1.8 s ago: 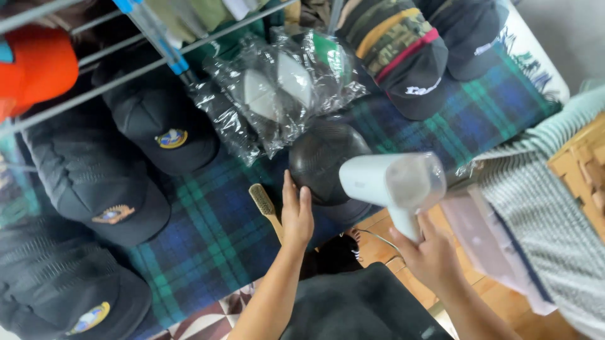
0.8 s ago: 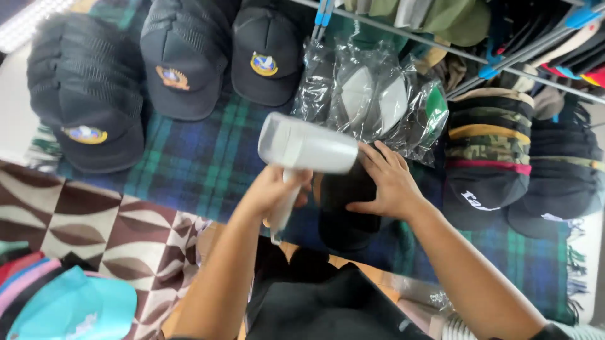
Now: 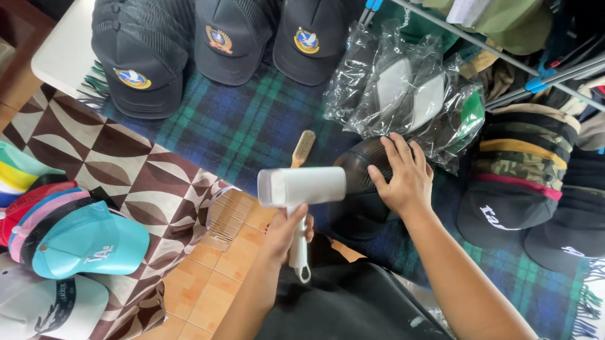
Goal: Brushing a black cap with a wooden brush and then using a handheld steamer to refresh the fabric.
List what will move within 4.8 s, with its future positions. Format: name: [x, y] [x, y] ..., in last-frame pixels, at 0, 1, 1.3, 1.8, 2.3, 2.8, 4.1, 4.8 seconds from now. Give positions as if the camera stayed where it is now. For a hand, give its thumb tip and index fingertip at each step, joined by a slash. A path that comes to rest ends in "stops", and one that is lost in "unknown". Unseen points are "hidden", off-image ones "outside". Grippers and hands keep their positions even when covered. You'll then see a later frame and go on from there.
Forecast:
white handheld steamer: [301, 192] [295, 208] [335, 259] [355, 261] [393, 267] [356, 267] [376, 277] [458, 252]
black mesh cap with orange emblem: [365, 189] [361, 196] [366, 199] [368, 200] [366, 203] [365, 200] [373, 193] [373, 193]
left hand: [307, 201]/[307, 213] [305, 216]/[311, 227] [348, 265]/[359, 276] [378, 266]/[386, 275] [422, 279]/[425, 275] [375, 280]/[364, 267] [392, 297]/[374, 290] [459, 291]/[459, 267]
right hand: [371, 167]/[384, 139] [356, 181]/[343, 160] [358, 178]/[346, 160] [359, 176]/[348, 159] [362, 178]/[349, 161] [362, 177]/[349, 161] [446, 223]/[434, 231] [449, 277]/[436, 264]

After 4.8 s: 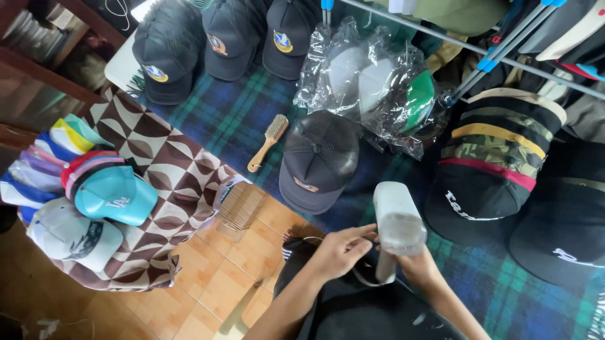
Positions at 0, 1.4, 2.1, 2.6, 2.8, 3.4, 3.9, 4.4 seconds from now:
white handheld steamer: [398, 224] [399, 205] stops
black mesh cap with orange emblem: [319, 161] [313, 152] [318, 155] [320, 157] [323, 167] [329, 184] [321, 164] [321, 164]
left hand: [369, 244]/[377, 225] [298, 113]/[295, 127] [294, 115]/[302, 132] [300, 115]/[310, 111] [291, 97]/[294, 93] [255, 123]/[259, 110] [227, 106]/[226, 93] [282, 144]/[291, 135]
right hand: [385, 246]/[379, 237] [347, 167]/[359, 159] [341, 178]/[364, 169] [357, 194]/[357, 185] [333, 215]/[342, 201] [315, 236]/[329, 222] [325, 228]/[342, 219] [384, 233]/[406, 227]

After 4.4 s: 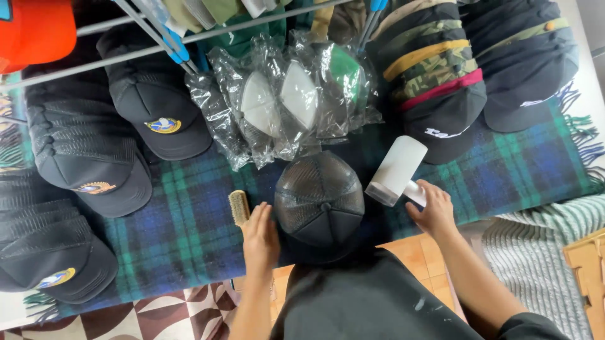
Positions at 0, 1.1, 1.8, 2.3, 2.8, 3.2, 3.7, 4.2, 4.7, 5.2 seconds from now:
white handheld steamer: [399, 173] [382, 161] stops
wooden brush: [242, 215] [242, 215] [234, 220] [239, 223] [248, 228] [249, 209] [253, 210] [299, 162] [255, 220] [295, 271]
black mesh cap with orange emblem: [320, 206] [316, 206] [334, 210] [314, 214] [309, 215] [302, 220] [306, 217] [306, 222] [314, 215] [318, 218]
left hand: [269, 222]/[269, 206] [274, 230]/[268, 219] [244, 237]/[229, 224] [253, 250]/[232, 228] [259, 248]/[243, 224] [259, 235]/[245, 211] [256, 224]/[255, 207] [286, 192]/[292, 178] [262, 240]/[248, 222] [306, 281]/[284, 264]
right hand: [410, 204]/[418, 183] [443, 186]/[433, 172] [387, 202]/[375, 191] [306, 203]/[303, 173] [300, 226]/[306, 195] [303, 192]/[303, 165] [325, 184]/[323, 154] [324, 203]/[330, 162] [306, 210]/[300, 179] [302, 227]/[286, 211]

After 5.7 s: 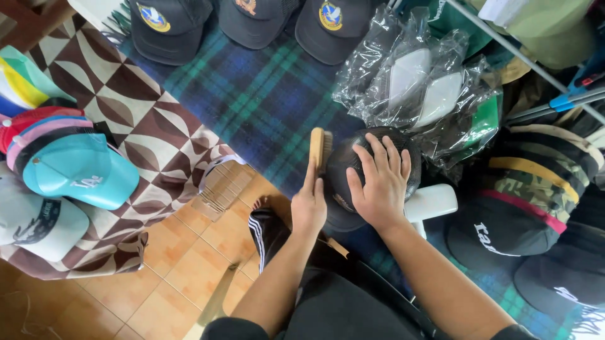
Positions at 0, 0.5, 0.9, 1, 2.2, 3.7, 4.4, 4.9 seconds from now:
wooden brush: [318, 160] [354, 236] [265, 196] [291, 197] [347, 139] [407, 201] [411, 217] [427, 159]
black mesh cap with orange emblem: [364, 178] [358, 176] [364, 176] [366, 178] [367, 163] [373, 180] [382, 181] [378, 183]
left hand: [320, 182]/[312, 157] [343, 242]/[364, 233] [260, 224]/[260, 218] [283, 224]/[282, 202] [328, 172]/[347, 172] [396, 154]/[408, 139] [409, 162]/[420, 142] [405, 166]/[416, 141]
right hand: [348, 169]/[356, 148] [347, 168]/[355, 148] [357, 167]/[360, 149] [381, 172]/[375, 157] [363, 149]/[345, 143] [411, 216]/[410, 204] [417, 236]/[413, 218] [429, 174]/[428, 160]

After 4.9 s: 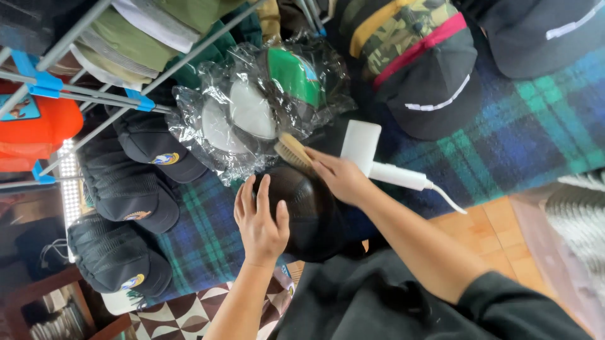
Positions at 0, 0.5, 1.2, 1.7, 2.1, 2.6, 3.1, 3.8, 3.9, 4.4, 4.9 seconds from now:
wooden brush: [301, 155] [341, 256] [327, 275] [284, 266] [282, 279] [325, 228] [332, 215] [288, 267] [274, 257] [347, 267] [320, 259]
black mesh cap with orange emblem: [301, 212] [290, 223] [287, 236] [288, 238] [289, 231] [289, 228] [290, 228] [293, 226] [294, 226] [290, 227] [286, 224]
left hand: [281, 202]/[267, 178] [292, 210]/[291, 186] [287, 213]/[290, 189] [287, 215]/[290, 190] [266, 192]/[277, 179] [266, 193]/[274, 177] [273, 195]/[272, 176] stops
right hand: [314, 162]/[305, 149] [348, 280]/[349, 260] [329, 290]/[338, 270] [291, 275]/[288, 264] [290, 293]/[293, 277] [334, 241]/[341, 223] [338, 219]/[344, 203] [297, 278]/[288, 267] [287, 265]/[274, 257] [351, 292]/[357, 273] [323, 279]/[331, 259]

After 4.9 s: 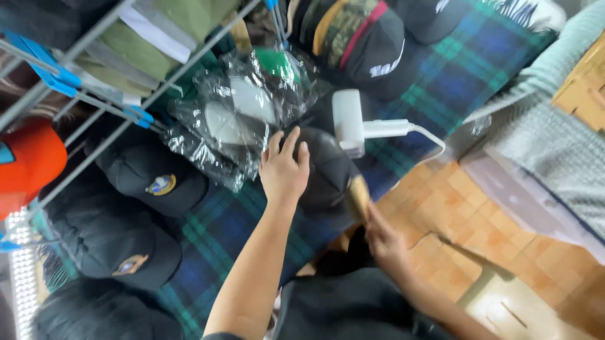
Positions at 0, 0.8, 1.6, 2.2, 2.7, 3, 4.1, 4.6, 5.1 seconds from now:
wooden brush: [360, 201] [411, 110] [415, 114] stops
black mesh cap with orange emblem: [321, 173] [320, 177] [323, 177] [386, 191] [391, 206] [339, 189] [343, 161] [340, 157] [227, 206]
left hand: [302, 145]/[296, 130] [269, 189]/[269, 179] [303, 209]/[267, 200] [356, 237]/[341, 209] [354, 233]/[347, 227] [310, 214]/[308, 211] [296, 177]/[304, 166] [287, 181]/[307, 178] [175, 246]/[189, 229]
right hand: [367, 228]/[368, 203] [422, 117]/[422, 110] [353, 149]/[338, 125] [424, 152]/[404, 131] [402, 152]/[394, 152] [343, 143]/[341, 141] [359, 127]/[353, 139] [362, 114]/[355, 129] [270, 193]/[255, 185]

